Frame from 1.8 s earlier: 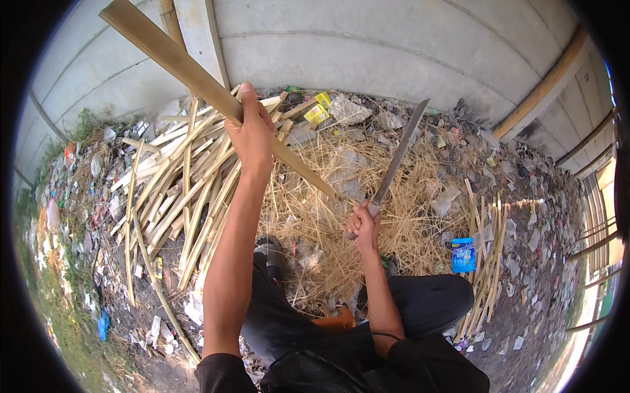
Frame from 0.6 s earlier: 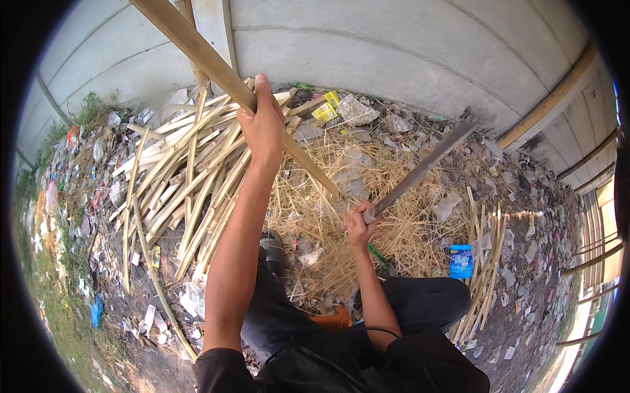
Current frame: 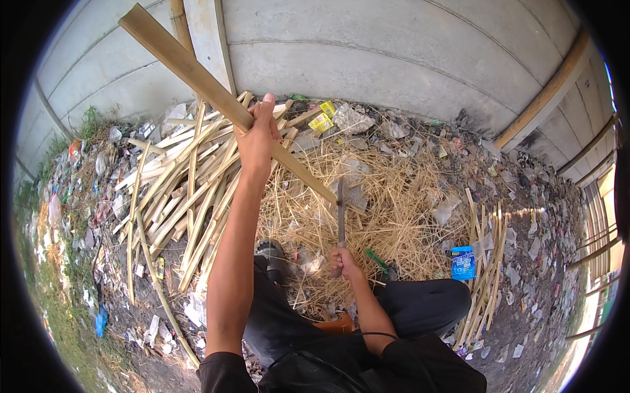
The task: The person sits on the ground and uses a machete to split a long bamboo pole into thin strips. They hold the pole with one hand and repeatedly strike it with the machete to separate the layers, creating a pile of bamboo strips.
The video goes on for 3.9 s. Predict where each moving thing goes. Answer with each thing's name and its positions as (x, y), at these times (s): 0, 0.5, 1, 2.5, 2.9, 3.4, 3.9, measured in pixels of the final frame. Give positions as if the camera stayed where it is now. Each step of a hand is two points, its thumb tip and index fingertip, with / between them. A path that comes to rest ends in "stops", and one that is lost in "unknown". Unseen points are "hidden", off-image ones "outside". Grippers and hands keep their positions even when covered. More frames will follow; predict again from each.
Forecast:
long flat bamboo slat: (248, 124) (274, 117) (265, 114) (296, 94) (315, 87) (322, 86) (331, 89)
machete: (342, 222) (410, 187) (341, 223) (385, 222) (375, 211) (374, 188) (356, 210)
left hand: (272, 95)/(266, 129) (292, 92)/(290, 126) (295, 93)/(274, 127) (313, 66)/(300, 100) (330, 60)/(326, 95) (332, 59)/(333, 93) (342, 63)/(340, 100)
right hand: (334, 251)/(338, 253) (351, 227)/(354, 231) (338, 254)/(343, 256) (374, 241)/(368, 252) (361, 238)/(360, 248) (356, 223)/(356, 230) (348, 231)/(350, 237)

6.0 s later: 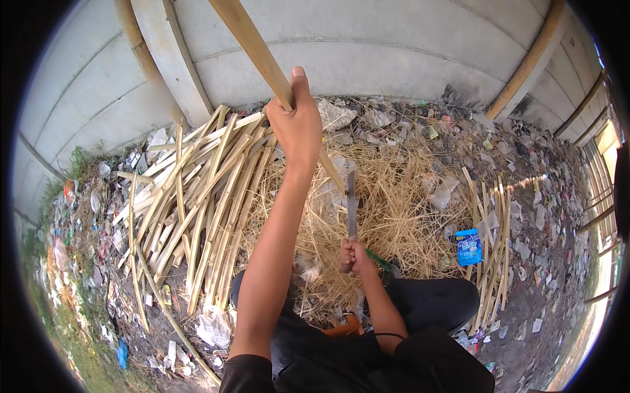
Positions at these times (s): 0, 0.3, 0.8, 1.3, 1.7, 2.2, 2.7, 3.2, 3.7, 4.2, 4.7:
long flat bamboo slat: (287, 102) (286, 101) (300, 103) (292, 103) (298, 103) (271, 107) (240, 126) (246, 130) (224, 150) (231, 149) (232, 148)
machete: (351, 216) (396, 166) (351, 215) (432, 185) (351, 216) (378, 200) (368, 211) (357, 221) (398, 189) (417, 174) (374, 191)
left hand: (297, 69)/(304, 111) (295, 70)/(303, 112) (310, 69)/(313, 112) (300, 70)/(309, 111) (318, 72)/(310, 114) (258, 103)/(283, 101) (192, 111)/(253, 104) (183, 131)/(268, 120) (154, 154)/(223, 133) (167, 154)/(239, 135) (170, 154)/(245, 136)
right hand: (345, 243)/(349, 247) (357, 214)/(363, 221) (346, 242)/(352, 246) (368, 212)/(372, 218) (341, 245)/(348, 247) (357, 235)/(361, 236) (358, 232)/(357, 241) (348, 233)/(347, 242) (358, 223)/(361, 230) (368, 215)/(371, 221) (352, 226)/(355, 231)

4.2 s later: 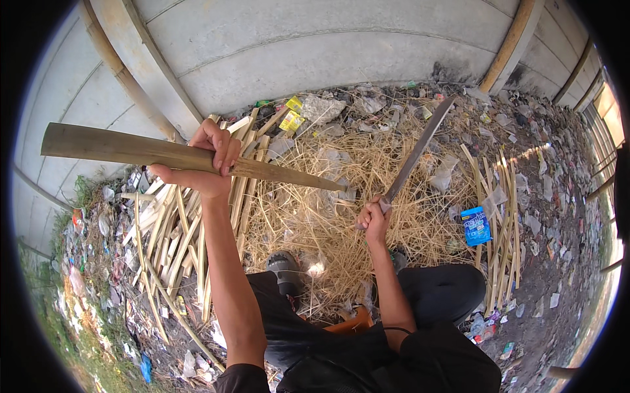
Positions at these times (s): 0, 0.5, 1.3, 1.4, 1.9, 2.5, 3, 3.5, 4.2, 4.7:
long flat bamboo slat: (207, 161) (207, 160) (215, 137) (216, 132) (205, 139) (206, 133) (202, 143) (201, 151) stops
machete: (411, 159) (370, 182) (423, 170) (370, 181) (404, 176) (404, 172) (382, 167) (375, 187) (383, 156) (361, 180)
left hand: (149, 175)/(215, 146) (152, 175)/(221, 146) (198, 109)/(233, 128) (201, 106)/(235, 124) (192, 114)/(214, 132) (198, 93)/(220, 123) (194, 108)/(198, 141) (189, 117)/(192, 148) (192, 114)/(195, 146) (195, 116)/(199, 144)
right hand: (366, 206)/(368, 212) (351, 219)/(355, 224) (361, 207)/(364, 211) (348, 226)/(352, 230) (354, 217)/(357, 223) (369, 214)/(372, 218) (356, 216)/(359, 222) (358, 220)/(362, 226) (354, 209)/(358, 215) (348, 216)/(353, 220)

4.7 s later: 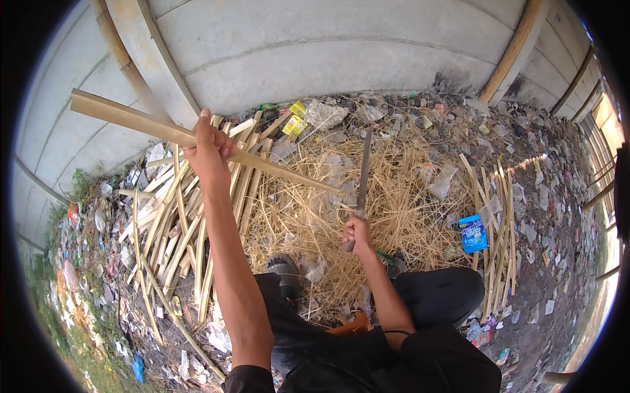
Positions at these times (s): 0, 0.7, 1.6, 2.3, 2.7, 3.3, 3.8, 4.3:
long flat bamboo slat: (210, 145) (207, 141) (206, 152) (202, 161) (203, 165) (203, 163) (206, 154) (203, 157)
machete: (363, 185) (348, 207) (352, 201) (369, 177) (349, 214) (352, 207) (407, 177) (427, 158)
left hand: (206, 113)/(209, 141) (208, 112)/(212, 140) (199, 121)/(204, 145) (195, 135)/(193, 160) (191, 135)/(190, 160) (190, 134)/(190, 158) (196, 125)/(199, 145) (194, 128)/(196, 149)
right hand: (349, 220)/(354, 224) (343, 241)/(352, 243) (343, 230)/(349, 235) (352, 219)/(355, 224) (339, 242)/(342, 245) (340, 242)/(344, 245) (356, 216)/(361, 220) (374, 201)/(378, 206)

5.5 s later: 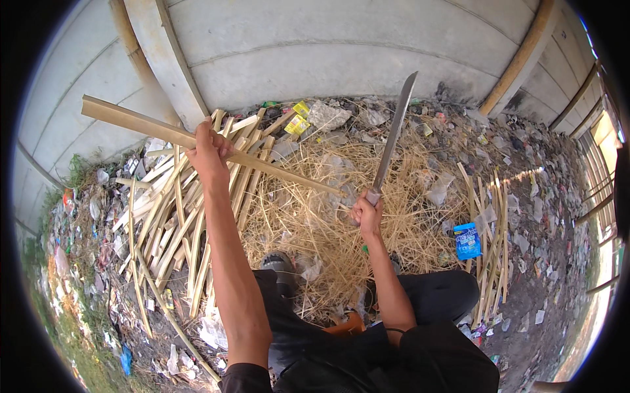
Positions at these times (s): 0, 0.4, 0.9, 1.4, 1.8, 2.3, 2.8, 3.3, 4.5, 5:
machete: (390, 145) (347, 205) (343, 204) (422, 153) (353, 225) (362, 204) (369, 197) (355, 204) (401, 165) (350, 197)
left hand: (209, 119)/(209, 140) (208, 120)/(205, 142) (214, 121)/(210, 145) (213, 120)/(208, 145) (206, 130)/(202, 152) (207, 144)/(198, 122) (197, 107)/(215, 121) (183, 113)/(200, 137) (203, 98)/(211, 128) (216, 101)/(220, 142)
right hand: (357, 203)/(361, 204) (342, 241)/(349, 244) (345, 229)/(349, 234) (359, 198)/(365, 204) (345, 251)/(349, 255) (352, 236)/(355, 246) (356, 231)/(359, 241) (348, 231)/(347, 241) (357, 213)/(359, 218) (342, 229)/(347, 235)

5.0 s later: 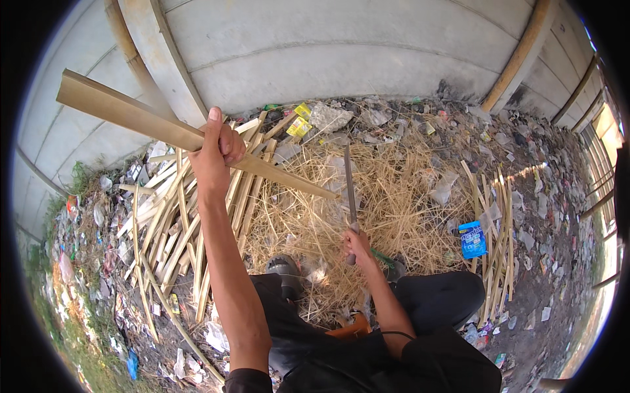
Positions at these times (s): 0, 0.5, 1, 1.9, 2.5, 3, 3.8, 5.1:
long flat bamboo slat: (210, 146) (212, 156) (209, 152) (225, 139) (194, 157) (210, 145) (197, 159) (202, 155)
machete: (351, 198) (342, 213) (342, 212) (400, 138) (343, 215) (375, 150) (364, 191) (379, 180)
left hand: (211, 109)/(218, 150) (229, 121)/(230, 165) (229, 118)/(229, 160) (242, 100)/(242, 144) (192, 121)/(199, 157) (217, 107)/(223, 147) (200, 123)/(205, 160) (196, 122)/(200, 157)
right hand: (345, 231)/(350, 237) (334, 247)/(338, 249) (336, 245)/(345, 249) (353, 206)/(357, 213) (342, 245)/(348, 250) (374, 195)/(359, 209) (372, 208)/(360, 223) (365, 220)/(355, 233)

